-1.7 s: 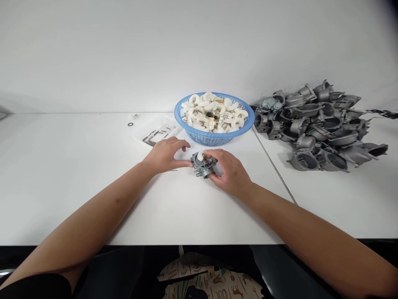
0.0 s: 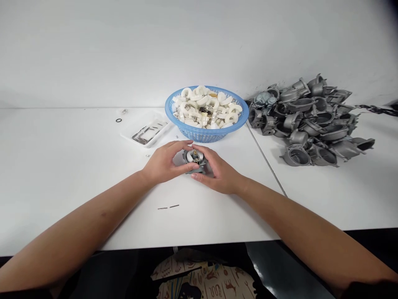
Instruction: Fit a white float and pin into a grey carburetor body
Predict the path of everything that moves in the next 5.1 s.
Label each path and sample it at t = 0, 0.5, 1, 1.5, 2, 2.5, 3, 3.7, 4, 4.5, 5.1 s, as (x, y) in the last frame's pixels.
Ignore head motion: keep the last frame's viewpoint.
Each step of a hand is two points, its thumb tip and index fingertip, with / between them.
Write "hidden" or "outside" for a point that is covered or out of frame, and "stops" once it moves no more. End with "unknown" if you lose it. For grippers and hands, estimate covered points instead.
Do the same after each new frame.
thin metal pin: (174, 206) hidden hidden hidden hidden hidden hidden hidden (177, 189) stops
thin metal pin: (162, 208) hidden hidden hidden hidden hidden hidden (155, 165) stops
left hand: (197, 167)/(193, 151) (185, 208)/(187, 171) (171, 221)/(185, 196) (159, 181)/(169, 165) (185, 171)/(180, 137) (195, 164)/(196, 147) (194, 161)/(194, 148) (194, 163)/(194, 152) (196, 171)/(197, 154) (197, 172)/(193, 157) (195, 171)/(193, 160)
right hand: (193, 176)/(192, 145) (192, 175)/(192, 145) (192, 175)/(191, 146) (192, 175)/(191, 146) (191, 175)/(195, 148) (192, 173)/(197, 153) (190, 173)/(196, 148) (191, 177)/(199, 150) (191, 181)/(195, 151) (191, 183)/(193, 151) (191, 183)/(196, 145)

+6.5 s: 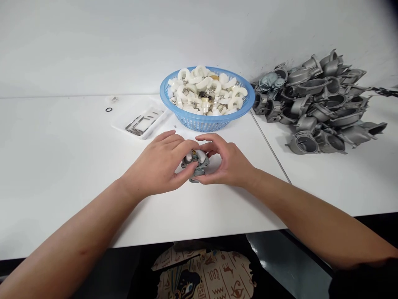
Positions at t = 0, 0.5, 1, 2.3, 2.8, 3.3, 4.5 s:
left hand: (194, 163)/(199, 153) (193, 165)/(197, 156) (193, 167)/(190, 157) (191, 167)/(189, 152) (193, 168)/(195, 150) (193, 168)/(191, 150) (192, 166)/(190, 151)
right hand: (196, 179)/(196, 141) (196, 182)/(198, 153) (196, 181)/(199, 153) (195, 179)/(205, 156) (195, 181)/(200, 154) (195, 180)/(201, 155) (195, 181)/(199, 151)

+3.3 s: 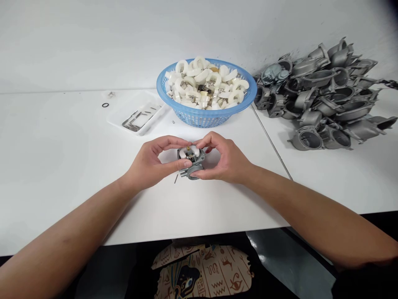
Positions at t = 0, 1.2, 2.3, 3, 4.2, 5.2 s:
left hand: (190, 164)/(189, 146) (190, 162)/(188, 147) (189, 165)/(179, 127) (187, 169)/(195, 135) (188, 164)/(185, 153) (188, 165)/(184, 156)
right hand: (192, 177)/(199, 151) (192, 178)/(197, 146) (197, 171)/(195, 149) stops

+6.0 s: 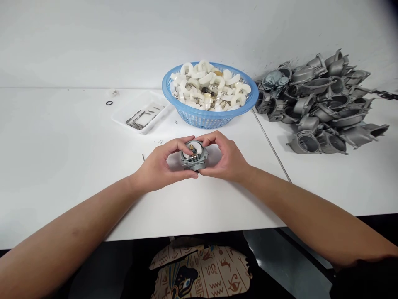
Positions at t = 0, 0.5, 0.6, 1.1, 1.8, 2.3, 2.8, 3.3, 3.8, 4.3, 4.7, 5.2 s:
white plastic float: (193, 149) (194, 150) (194, 149) (195, 152) (197, 150) (197, 151) (196, 152) (197, 152) (196, 155) stops
left hand: (196, 177)/(191, 157) (195, 177)/(191, 158) (195, 176)/(191, 158) (198, 179)/(195, 158) (201, 179)/(198, 154) (200, 180)/(198, 157) (200, 174)/(196, 156) (199, 165)/(193, 149) (197, 166)/(192, 151) (192, 169)/(185, 158) (193, 171)/(185, 160) (194, 169)/(185, 154)
right hand: (200, 169)/(205, 148) (199, 174)/(196, 139) (200, 175)/(195, 139) (204, 147)/(196, 141) (205, 145)/(195, 139) (204, 147)/(195, 143) (204, 147)/(194, 145) (205, 155)/(192, 145) (204, 174)/(191, 144) (203, 179)/(190, 149) (202, 179)/(190, 148) (201, 178)/(191, 143)

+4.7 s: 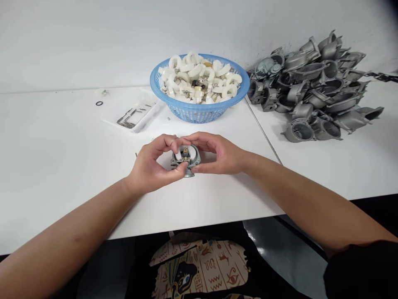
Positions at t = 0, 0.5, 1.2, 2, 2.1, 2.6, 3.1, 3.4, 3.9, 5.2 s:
grey carburetor body: (186, 159) (186, 158) (176, 144) stops
white plastic float: (185, 153) (186, 151) (174, 136) stops
thin metal pin: hidden hidden (172, 174) (179, 177) (180, 178) (183, 179) (192, 163) (203, 142) (193, 159) hidden
left hand: (185, 166)/(176, 155) (187, 164)/(175, 150) (179, 148)/(162, 133) (177, 147)/(161, 139) (178, 147)/(161, 139) (177, 148)/(165, 135) (178, 148)/(166, 135) (178, 147)/(166, 136) (176, 147)/(166, 136) (176, 147)/(163, 137)
right hand: (195, 174)/(181, 143) (194, 172)/(182, 138) (191, 153)/(194, 134) (177, 176)/(175, 180) (180, 176)/(179, 180) (191, 174)/(188, 177) (198, 162)/(197, 166) (207, 135)/(208, 137) (200, 154)/(198, 140) (194, 150)/(194, 152)

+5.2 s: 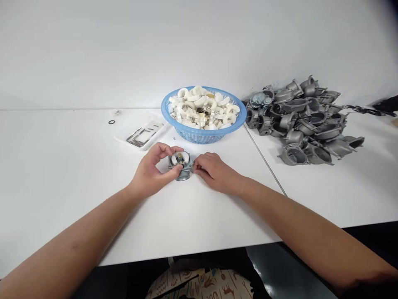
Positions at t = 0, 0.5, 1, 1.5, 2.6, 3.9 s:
grey carburetor body: (181, 164) (178, 164) (179, 165) (179, 165) (172, 162) (171, 159)
white plastic float: (180, 158) (175, 157) (178, 158) (178, 159) (171, 155) (169, 154)
left hand: (182, 168)/(170, 158) (178, 164)/(164, 156) (181, 168)/(169, 156) (180, 168)/(171, 157) (172, 165)/(161, 153) (171, 161)/(161, 151)
right hand: (197, 170)/(197, 172) (189, 167)/(188, 163) (189, 167)/(189, 167) (192, 165)/(192, 168) (189, 158)/(189, 159) (197, 155)/(197, 151)

